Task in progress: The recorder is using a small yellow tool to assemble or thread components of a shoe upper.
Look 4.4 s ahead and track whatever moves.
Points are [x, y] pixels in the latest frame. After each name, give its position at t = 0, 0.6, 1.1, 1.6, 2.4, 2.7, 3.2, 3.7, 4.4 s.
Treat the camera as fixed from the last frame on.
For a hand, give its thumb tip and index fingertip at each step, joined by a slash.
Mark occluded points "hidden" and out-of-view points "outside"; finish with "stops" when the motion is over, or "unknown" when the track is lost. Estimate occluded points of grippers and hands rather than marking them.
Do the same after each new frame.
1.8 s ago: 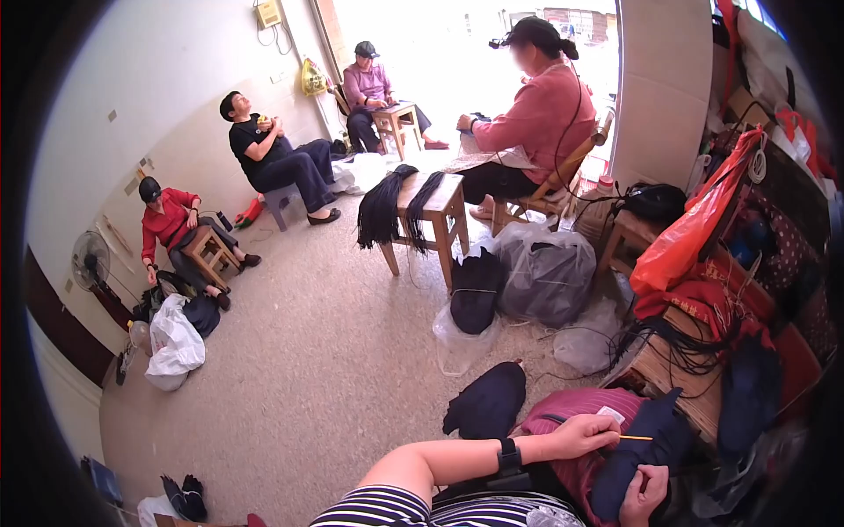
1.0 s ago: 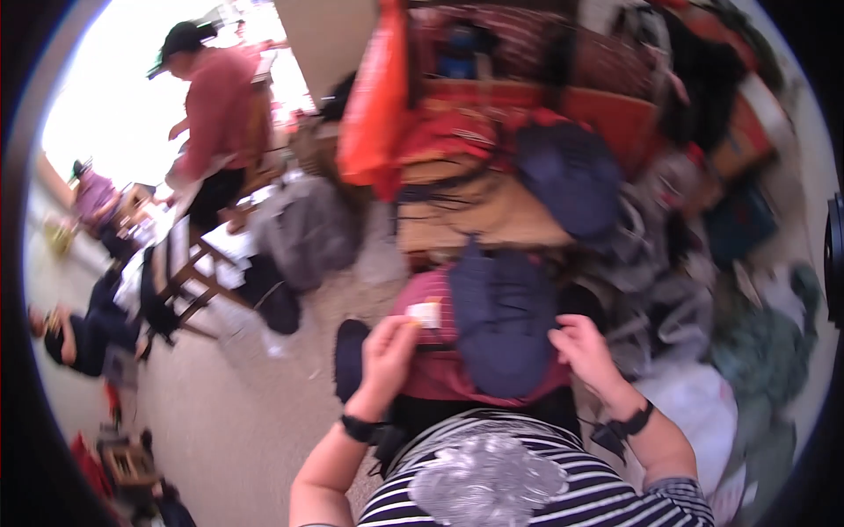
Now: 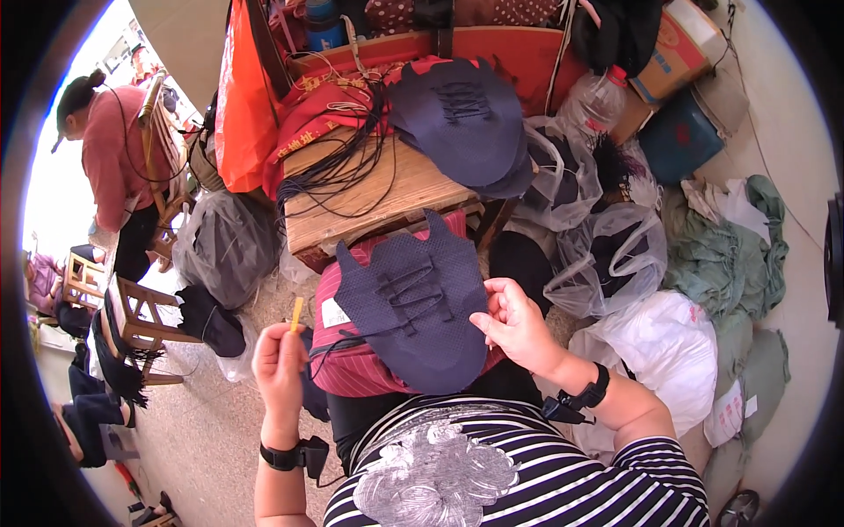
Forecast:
navy shoe upper: [417, 307] [421, 302] [425, 288] [429, 306] [432, 301] [430, 301] stops
yellow lacing needle: [297, 314] [421, 332] [445, 350] [484, 278] [467, 301] [465, 301] [442, 311] [443, 315] [427, 330]
left hand: [288, 332]/[297, 329] [398, 347]/[396, 341] [423, 361]/[432, 358] [407, 349]/[413, 337] [431, 369]/[446, 338] [430, 370]/[448, 341] [420, 337]/[418, 323] [426, 333]/[414, 334] [419, 350]/[401, 351]
right hand: [470, 317]/[481, 289] [462, 340]/[461, 308] [440, 360]/[420, 353] [510, 291]/[501, 282] [495, 305]/[495, 298] [493, 300]/[495, 295] [465, 308]/[468, 298] [446, 296]/[465, 293] [445, 301]/[463, 296]

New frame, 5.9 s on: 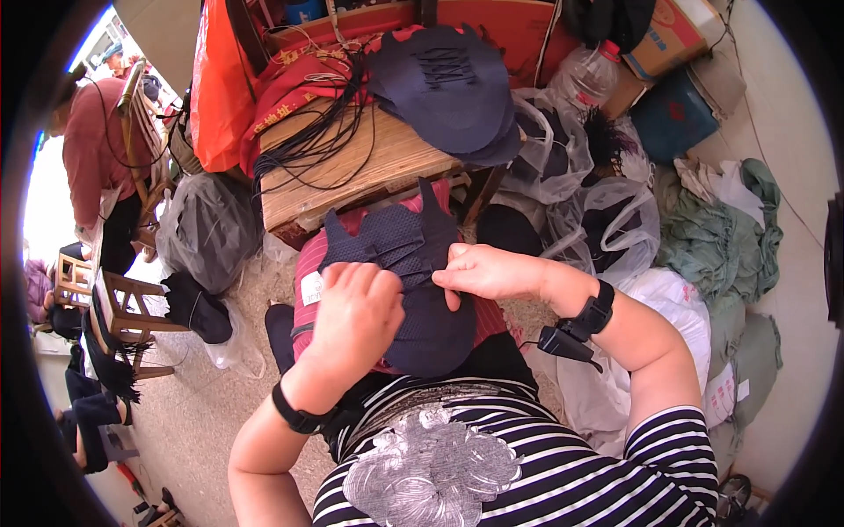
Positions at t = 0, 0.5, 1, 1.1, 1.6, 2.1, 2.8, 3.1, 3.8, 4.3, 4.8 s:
yellow lacing needle: hidden hidden hidden hidden hidden hidden [293, 365] [283, 363] [248, 300] [356, 302] [383, 283]
black shoelace: [414, 275] [404, 284] [402, 284] [401, 285] [400, 287] [401, 288] [401, 283] [401, 287] [400, 286] [406, 280] [423, 265]
left hand: [393, 297]/[391, 292] [294, 312]/[292, 310] [306, 317]/[302, 311] [302, 319]/[296, 314] [296, 317]/[291, 313] [296, 321]/[291, 317] [296, 323]/[293, 318] [283, 337]/[290, 325] [279, 315]/[288, 300] [330, 317]/[328, 309] [357, 305]/[356, 297]
right hand: [432, 281]/[453, 311] [445, 302]/[453, 306] [431, 306]/[438, 287] [431, 302]/[439, 290] [440, 298]/[442, 283] [436, 302]/[438, 286] [429, 299]/[439, 279] [429, 301]/[439, 283] [434, 298]/[441, 280] [436, 297]/[443, 278] [456, 290]/[467, 266]

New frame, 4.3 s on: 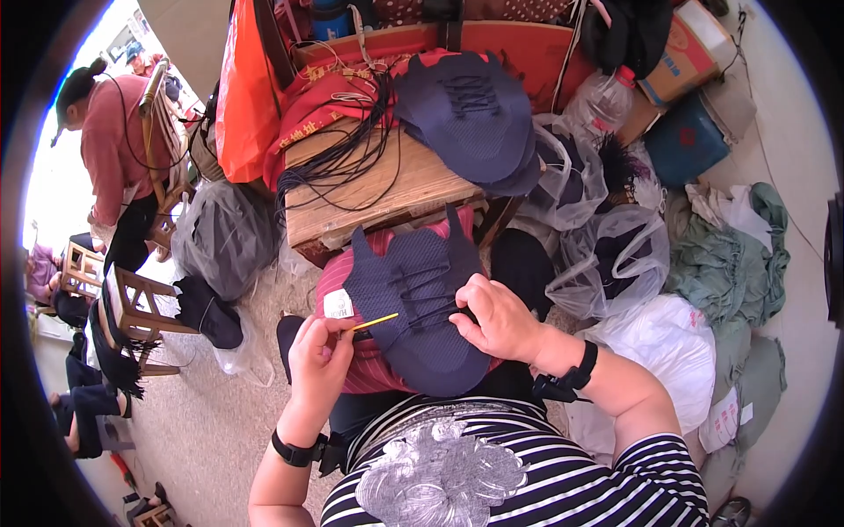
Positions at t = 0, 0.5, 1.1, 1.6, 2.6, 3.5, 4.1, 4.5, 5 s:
navy shoe upper: [422, 306] [435, 298] [431, 298] [440, 298] stops
yellow lacing needle: [374, 321] [402, 305] [405, 301] [421, 296] [447, 285] [470, 273] [499, 247] [520, 238] [507, 244]
black shoelace: [425, 303] [442, 289] [436, 291] [442, 288] stops
left hand: [349, 335]/[347, 327] [376, 325]/[376, 317] [376, 309]/[379, 304] [393, 310]/[392, 303] [428, 306]/[413, 296] [412, 297]/[413, 293] [396, 291]/[386, 260] [389, 300]/[375, 263] [414, 326]/[429, 298]
right hand: [453, 321]/[461, 303] [472, 314]/[484, 292] [447, 344]/[438, 282] [464, 307]/[465, 283] [459, 282]/[454, 280] [461, 280]/[452, 273] [497, 249]/[480, 250] [500, 251]/[494, 247] [497, 264]/[491, 258]

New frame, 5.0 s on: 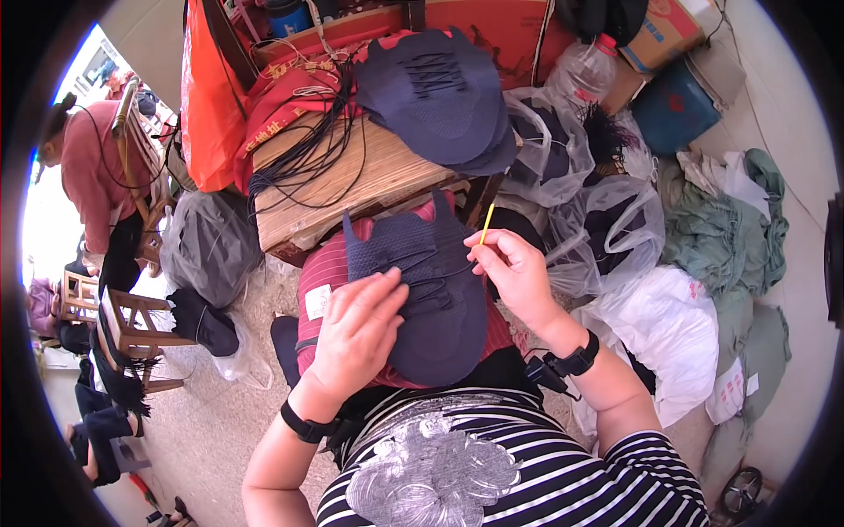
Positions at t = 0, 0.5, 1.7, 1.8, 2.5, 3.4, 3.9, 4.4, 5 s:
navy shoe upper: [422, 290] [426, 293] [420, 291] [421, 293] [423, 311] [414, 293] stops
yellow lacing needle: [485, 227] [459, 265] [411, 272] [412, 272] [431, 281] [392, 305] [388, 293] [410, 291] [405, 292]
black shoelace: [425, 282] [425, 283] [419, 280] hidden hidden [415, 278] [416, 288] [404, 276] [411, 284]
left hand: [394, 321]/[405, 292] [413, 325]/[424, 276] [408, 317]/[414, 277] [405, 284]/[391, 265] [418, 301]/[400, 297] [384, 329]/[364, 329] [378, 317]/[357, 319] [402, 306]/[401, 292] [399, 304]/[405, 287]
right hand: [477, 249]/[470, 243] [485, 282]/[483, 274] [437, 263]/[444, 272] [438, 256]/[446, 263] [434, 296]/[446, 269] [435, 313]/[455, 254] [431, 280]/[442, 259] [417, 296]/[428, 287] [426, 305]/[430, 297]

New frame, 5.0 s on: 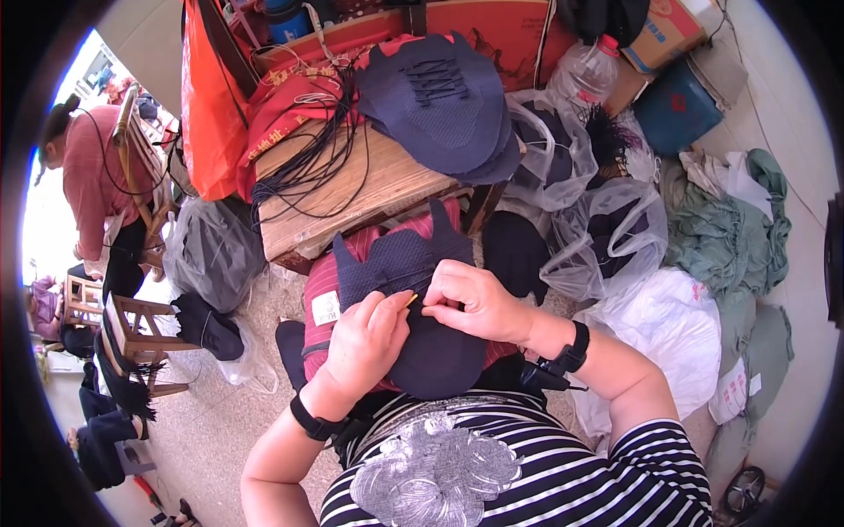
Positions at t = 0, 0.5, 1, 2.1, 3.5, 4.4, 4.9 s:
navy shoe upper: [418, 306] [419, 305] [418, 308] [415, 308] [420, 315] [434, 317] [441, 314]
yellow lacing needle: [410, 300] [399, 306] [405, 305] [382, 290] [408, 286] [422, 279] [430, 275]
left hand: [403, 312]/[410, 295] [392, 319]/[395, 303] [397, 315]/[400, 305] [372, 303]/[372, 295] [403, 291]/[390, 287] [426, 281]/[409, 278] [428, 283]/[410, 280]
right hand: [430, 313]/[435, 305] [433, 310]/[429, 289] [416, 309]/[419, 301] [445, 270]/[435, 263] [436, 278]/[422, 272] [440, 258]/[438, 254] [458, 245]/[453, 244]

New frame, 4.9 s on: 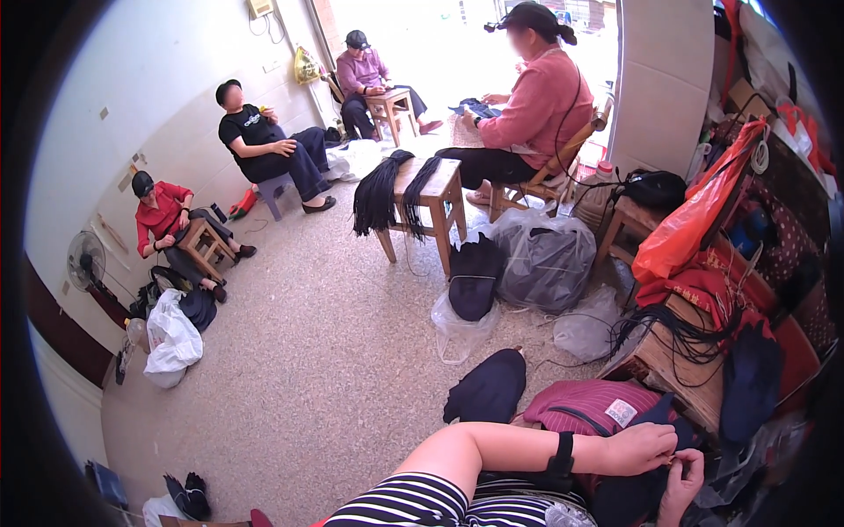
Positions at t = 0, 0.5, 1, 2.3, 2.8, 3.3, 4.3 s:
yellow lacing needle: [671, 460] hidden hidden hidden [673, 441] [676, 458] [668, 456]
left hand: [664, 462]/[664, 451] [661, 460]/[663, 451] [663, 461]/[664, 455] [662, 459]/[664, 452] [664, 449]/[681, 424] [667, 461]/[673, 454] [664, 467]/[672, 458]

